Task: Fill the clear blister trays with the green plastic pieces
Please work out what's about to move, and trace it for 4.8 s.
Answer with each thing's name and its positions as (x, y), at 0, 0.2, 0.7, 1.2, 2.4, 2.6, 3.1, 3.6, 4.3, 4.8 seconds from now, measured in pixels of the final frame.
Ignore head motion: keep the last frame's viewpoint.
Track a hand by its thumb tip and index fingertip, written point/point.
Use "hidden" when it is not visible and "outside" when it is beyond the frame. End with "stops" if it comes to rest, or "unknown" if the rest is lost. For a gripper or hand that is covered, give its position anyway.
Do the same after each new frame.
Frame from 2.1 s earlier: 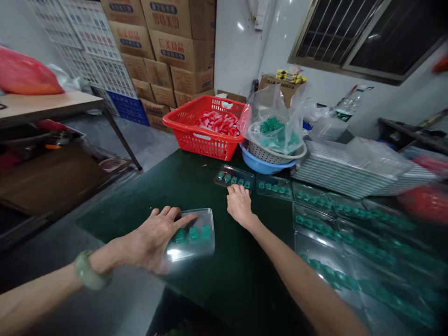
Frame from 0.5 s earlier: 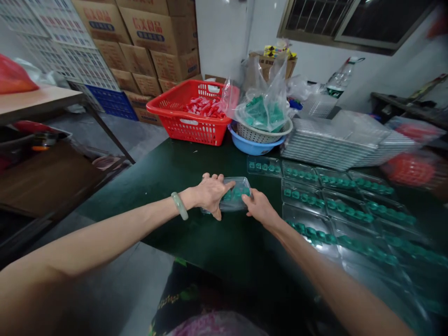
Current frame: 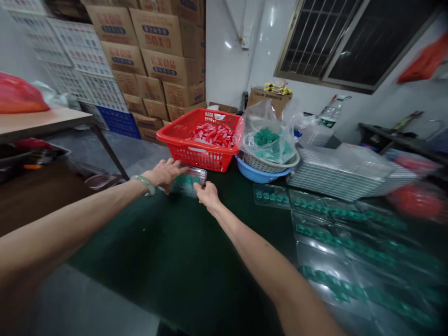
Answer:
clear blister tray with green pieces: (272, 196) (272, 196) (275, 195) (238, 241) (235, 245) (235, 245) (235, 245) (235, 245) hidden hidden
clear blister tray with green pieces: (328, 278) (328, 278) (328, 278) (328, 278) (346, 295) (348, 311) (312, 323) outside (233, 243) (232, 243)
clear blister tray with green pieces: (316, 231) (316, 231) (316, 231) (316, 231) (316, 231) (316, 231) (316, 231) (316, 231) (307, 249) (301, 290)
left hand: (169, 191)/(191, 170) (174, 179)/(190, 160) (246, 202)/(252, 186) (281, 234)/(282, 216) outside/(346, 277) outside/(343, 290) outside/(299, 319) outside/(309, 321) (232, 278)/(234, 223) outside/(317, 277)
right hand: (197, 184)/(203, 186) (234, 198)/(237, 187) (259, 215)/(262, 207) (211, 273)/(222, 248) (365, 318)/(357, 316) outside (370, 327)/(361, 325) (356, 294)/(349, 281) (319, 275)/(314, 277) outside/(317, 326)

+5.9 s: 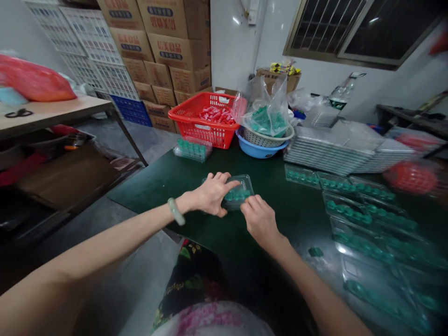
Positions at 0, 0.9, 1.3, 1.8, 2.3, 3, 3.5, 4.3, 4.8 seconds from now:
clear blister tray with green pieces: (302, 176) (303, 176) (286, 191) (271, 202) (279, 216) (269, 206) (228, 194) (225, 194) (181, 171)
left hand: (225, 214)/(241, 184) (231, 209)/(238, 178) (229, 214)/(240, 187) (227, 216)/(237, 180) (287, 239)/(285, 202) (257, 226)/(274, 190) (230, 213)/(235, 180) (223, 218)/(231, 187) (171, 183)/(185, 161)
right hand: (248, 211)/(245, 216) (297, 186)/(296, 183) (279, 198)/(277, 200) (264, 213)/(261, 215) (296, 233)/(293, 236) (287, 225)/(283, 228) (247, 203)/(245, 206) (245, 207)/(242, 189) (190, 185)/(192, 166)

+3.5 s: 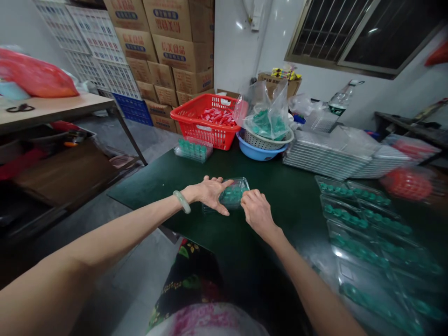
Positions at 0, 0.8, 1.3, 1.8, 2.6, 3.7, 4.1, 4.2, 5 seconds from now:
clear blister tray with green pieces: (227, 194) (225, 194) (183, 171) (192, 157) (187, 162) stops
clear blister tray with green pieces: (344, 216) (344, 216) (344, 216) (344, 216) (344, 216) (344, 216) (344, 216) (344, 216) (348, 206)
clear blister tray with green pieces: (356, 249) (356, 249) (356, 249) (356, 249) (356, 249) (353, 304) (306, 238) (291, 228) (294, 230)
clear blister tray with green pieces: (374, 303) (374, 303) (374, 303) (374, 303) (312, 241) (291, 229) (291, 229) hidden hidden
left hand: (229, 213)/(235, 180) (221, 217)/(230, 187) (171, 182)/(186, 161) (206, 166)/(215, 153) (303, 215)/(302, 209) (354, 334)/(395, 309) (304, 257)/(343, 236) (289, 245)/(321, 226) (292, 254)/(322, 231)
right hand: (246, 203)/(244, 206) (244, 208)/(241, 190) (190, 184)/(192, 166) (243, 213)/(251, 192) (347, 262)/(344, 264) outside (312, 265)/(306, 267) (298, 251)/(293, 255) (347, 222)/(344, 215)

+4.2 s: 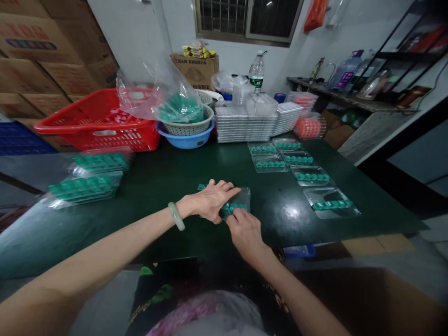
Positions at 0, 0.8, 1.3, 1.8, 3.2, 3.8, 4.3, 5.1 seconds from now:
clear blister tray with green pieces: (270, 164) (269, 163) (272, 175) (274, 175) (232, 203) (230, 200) (233, 202) (212, 226)
left hand: (222, 219)/(243, 190) (226, 226)/(248, 193) (237, 208)/(244, 202) (239, 207)/(239, 205) unknown
right hand: (233, 220)/(231, 225) (271, 175)/(269, 171) (270, 189)/(267, 183) (250, 212)/(247, 209) (239, 218)/(237, 222) (235, 219)/(231, 221) (252, 219)/(247, 207) (231, 229)/(232, 219)

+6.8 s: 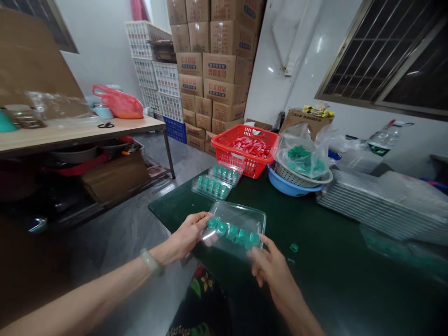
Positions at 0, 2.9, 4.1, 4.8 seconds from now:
clear blister tray with green pieces: (234, 231) (243, 160) hidden hidden
left hand: (215, 216)/(218, 222) (255, 181)/(258, 172) outside outside
right hand: (254, 245)/(256, 236) (348, 236)/(349, 227) outside outside

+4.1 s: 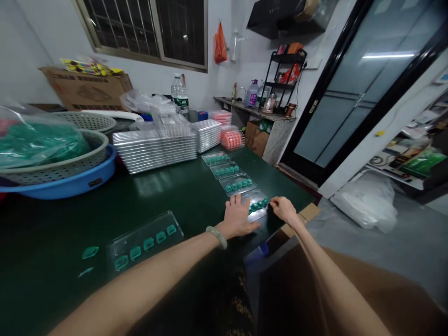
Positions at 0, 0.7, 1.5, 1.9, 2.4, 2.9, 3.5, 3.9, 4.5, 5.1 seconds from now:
clear blister tray with green pieces: (253, 206) (231, 228) (238, 181) (238, 187) (234, 213) (230, 230) (227, 230) (222, 183) (224, 185) (215, 196)
left hand: (261, 227)/(250, 201) (221, 261)/(229, 215) (240, 194)/(237, 177) (240, 201)/(236, 183) (229, 236)/(230, 206) (222, 258)/(230, 215) (223, 267)/(226, 215) (218, 200)/(224, 175) (223, 201)/(227, 175) (209, 217)/(218, 190)
right hand: (274, 203)/(271, 204) (257, 227)/(251, 226) (256, 182)/(253, 182) (255, 189)/(252, 188) (254, 213)/(250, 213) (251, 225)/(248, 227) (242, 228)/(242, 223) (237, 184)/(235, 183) (238, 187)/(236, 183) (223, 166)/(219, 162)

